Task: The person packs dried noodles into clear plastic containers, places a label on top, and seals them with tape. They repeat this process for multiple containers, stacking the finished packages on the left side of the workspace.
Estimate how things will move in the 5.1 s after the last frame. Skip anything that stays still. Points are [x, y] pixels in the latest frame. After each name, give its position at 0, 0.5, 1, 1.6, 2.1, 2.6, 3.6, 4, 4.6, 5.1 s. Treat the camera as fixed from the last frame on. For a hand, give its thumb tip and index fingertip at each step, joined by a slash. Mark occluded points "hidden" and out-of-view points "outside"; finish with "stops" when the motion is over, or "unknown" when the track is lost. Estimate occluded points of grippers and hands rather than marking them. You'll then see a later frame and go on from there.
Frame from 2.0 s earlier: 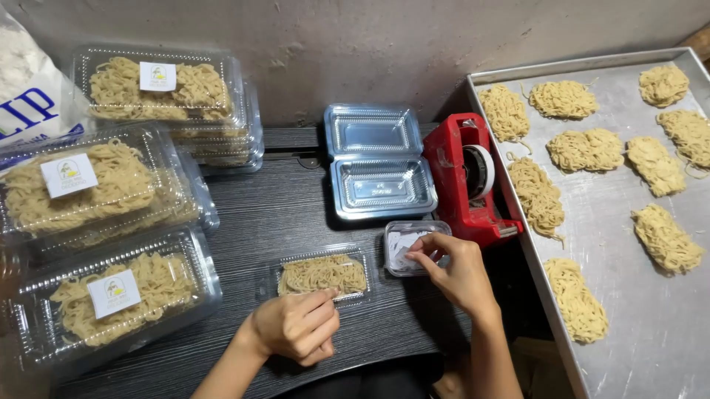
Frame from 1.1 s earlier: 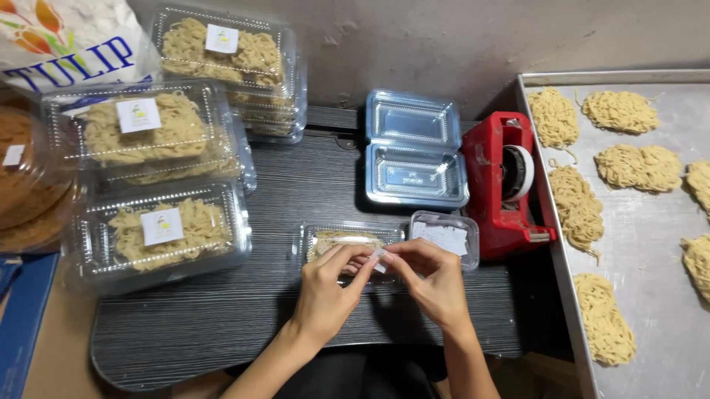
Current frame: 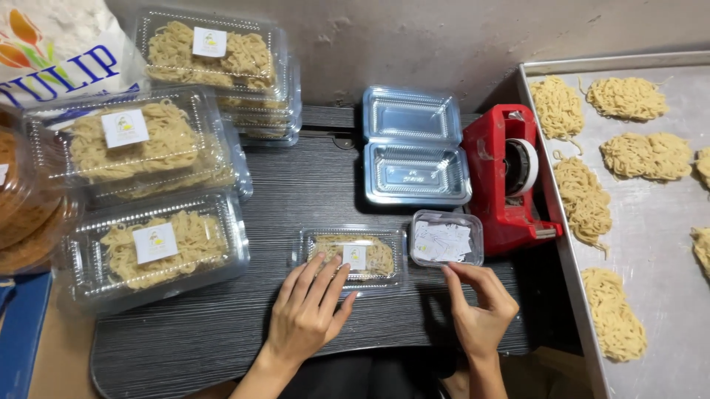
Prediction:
strip of clear tape: hidden hidden hidden hidden hidden hidden [538, 234] [541, 237] [505, 280] [375, 293]
left hand: [356, 291]/[348, 266] [526, 235]/[525, 227] [541, 215]/[539, 221] [542, 220]/[541, 225] [544, 226]/[537, 225] [544, 224]/[544, 224] [546, 226]/[545, 228] [546, 223]/[536, 225] [514, 274]/[521, 271] [366, 299]/[373, 290]
right hand: [447, 267]/[450, 267] [504, 271]/[504, 266] [525, 264]/[532, 257] [544, 233]/[531, 241] [541, 245]/[529, 251] [536, 247]/[524, 251] [534, 243]/[526, 247] [540, 254]/[532, 247] [505, 320]/[493, 287] [386, 314]/[376, 297]

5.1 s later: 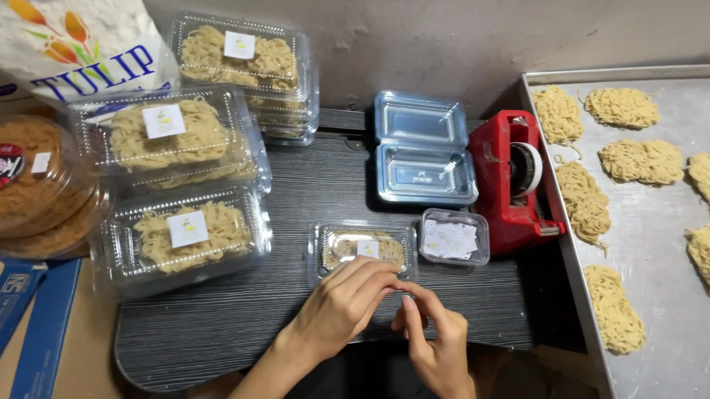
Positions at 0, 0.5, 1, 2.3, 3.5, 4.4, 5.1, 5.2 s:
strip of clear tape: [397, 280] [368, 259] [384, 257] [378, 250] hidden hidden hidden hidden
left hand: [389, 286]/[396, 277] [359, 266]/[365, 267] [370, 263]/[368, 246] [378, 275]/[377, 252] [376, 275]/[373, 252] [381, 276]/[373, 255] [549, 211]/[548, 222] [551, 210]/[545, 220]
right hand: [407, 301]/[396, 286] [374, 269]/[377, 255] [398, 259]/[398, 262] [385, 251]/[386, 253] [409, 282]/[385, 250] [436, 280]/[419, 267] [521, 267]/[517, 262] [522, 265]/[518, 260]

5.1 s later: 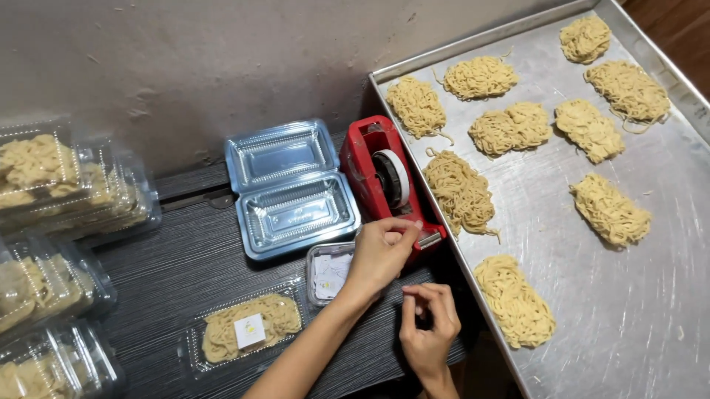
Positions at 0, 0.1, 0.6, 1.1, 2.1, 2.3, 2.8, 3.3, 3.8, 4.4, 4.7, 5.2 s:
clear plastic container of noodles: [251, 327] [251, 327] [251, 327] [251, 327] [251, 327] [251, 327] [251, 327] [251, 327] [253, 329] [265, 318] stops
strip of clear tape: hidden hidden hidden [425, 235] [427, 240] [428, 241] [422, 264] [279, 360] [223, 357] [236, 341] hidden hidden
left hand: [419, 225]/[425, 234] [422, 222]/[425, 231] [422, 223]/[429, 223] [422, 225]/[426, 230] [427, 231]/[429, 239] [426, 236]/[428, 242] [415, 247]/[394, 220] [271, 369]/[273, 359] [191, 367]/[197, 367] [225, 344]/[228, 347] stops
right hand: [413, 291]/[406, 289] [413, 289]/[406, 286] [424, 263]/[443, 237] [432, 245]/[427, 249] [428, 251]/[425, 250] [430, 251]/[428, 248] [431, 289]/[419, 282] [294, 377]/[290, 347] [254, 365]/[254, 327] [250, 355]/[238, 341] stops

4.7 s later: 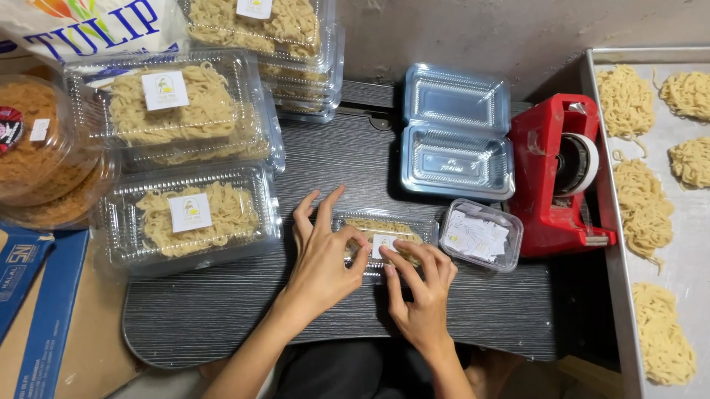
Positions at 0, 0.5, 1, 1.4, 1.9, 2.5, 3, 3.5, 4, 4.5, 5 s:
left hand: [365, 248]/[363, 252] [366, 251]/[368, 255] [368, 251]/[367, 253] [370, 250]/[367, 252] [372, 248]/[362, 254] [367, 247]/[364, 252] [374, 249]/[364, 254] [373, 244]/[353, 251] [387, 277]/[382, 245] [385, 277]/[370, 244] [385, 292]/[354, 225]
right hand: [389, 265]/[384, 250] [390, 265]/[383, 250] [390, 265]/[383, 250] [390, 266]/[380, 248] [389, 265]/[380, 247] [388, 267]/[390, 245] [389, 266]/[382, 248] [389, 269]/[379, 249] [419, 274]/[414, 266] [398, 269]/[394, 254] [402, 294]/[422, 262]

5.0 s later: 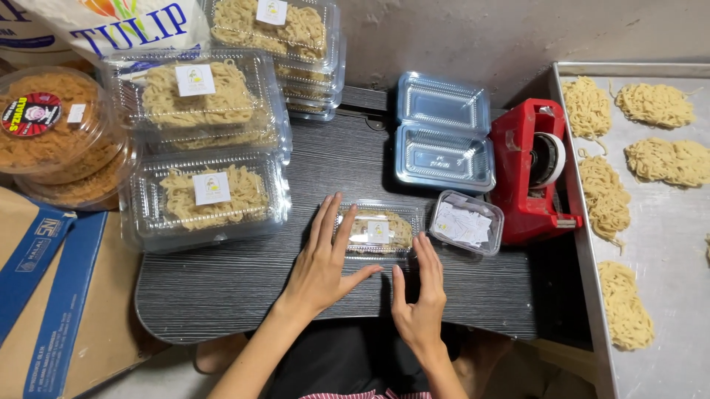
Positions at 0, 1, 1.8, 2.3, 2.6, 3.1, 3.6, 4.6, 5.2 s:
clear plastic container of noodles: [375, 232] [323, 277] [221, 269] [215, 274] stops
white square logo label: [378, 232] [324, 275] [219, 272] stops
empty clear plastic clamshell: hidden hidden hidden hidden hidden [447, 122] [435, 127] [423, 139] [421, 141]
empty clear plastic clamshell: hidden hidden hidden hidden hidden hidden [437, 129] [427, 141] [425, 142]
left hand: [382, 269]/[355, 205] [310, 308]/[320, 289] [215, 308]/[213, 286] [396, 223]/[412, 208] [430, 188]/[432, 171] [420, 172]/[420, 150] [450, 201]/[443, 157] [439, 202]/[438, 148] [432, 198]/[436, 149]
right hand: [398, 269]/[415, 239] [356, 262]/[367, 238] [265, 286]/[273, 245] [384, 267]/[382, 261] [445, 238]/[440, 228] [435, 171]/[431, 168] [498, 159]/[463, 165] [443, 188]/[437, 163] [441, 191]/[438, 164]

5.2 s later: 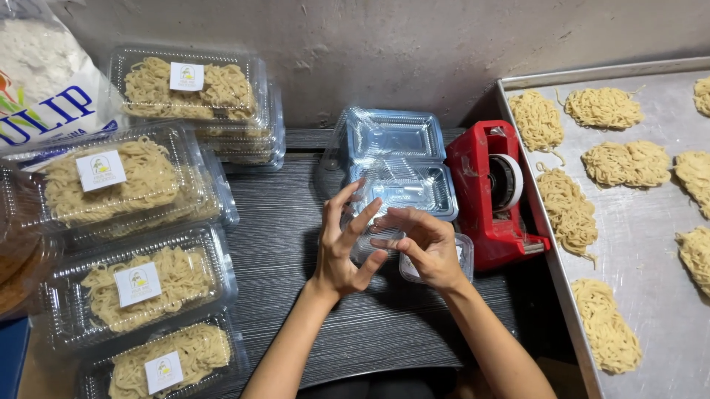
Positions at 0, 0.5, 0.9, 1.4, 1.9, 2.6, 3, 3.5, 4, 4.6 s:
empty clear plastic clamshell: [366, 191] [354, 186] [366, 197] [320, 181] [301, 185] [339, 237] [312, 304] [300, 282] [299, 249] [299, 249]
empty clear plastic clamshell: [372, 191] [368, 186] [383, 190] [417, 144] [397, 169] stops
left hand: [385, 253]/[381, 200] [386, 244]/[379, 197] [401, 267]/[382, 205] [353, 243]/[305, 226] [354, 257]/[304, 253] [384, 318]/[331, 256] [368, 355]/[362, 328] [342, 360]/[356, 356] [380, 335]/[391, 330] [567, 194]/[557, 166]
right hand: [396, 241]/[390, 210] [384, 234]/[387, 198] [376, 235]/[383, 221] [423, 214]/[430, 216] [401, 231]/[380, 206] [381, 310]/[355, 259] [334, 357]/[308, 326] [340, 314]/[329, 303] [499, 306]/[482, 300] [561, 224]/[607, 215]

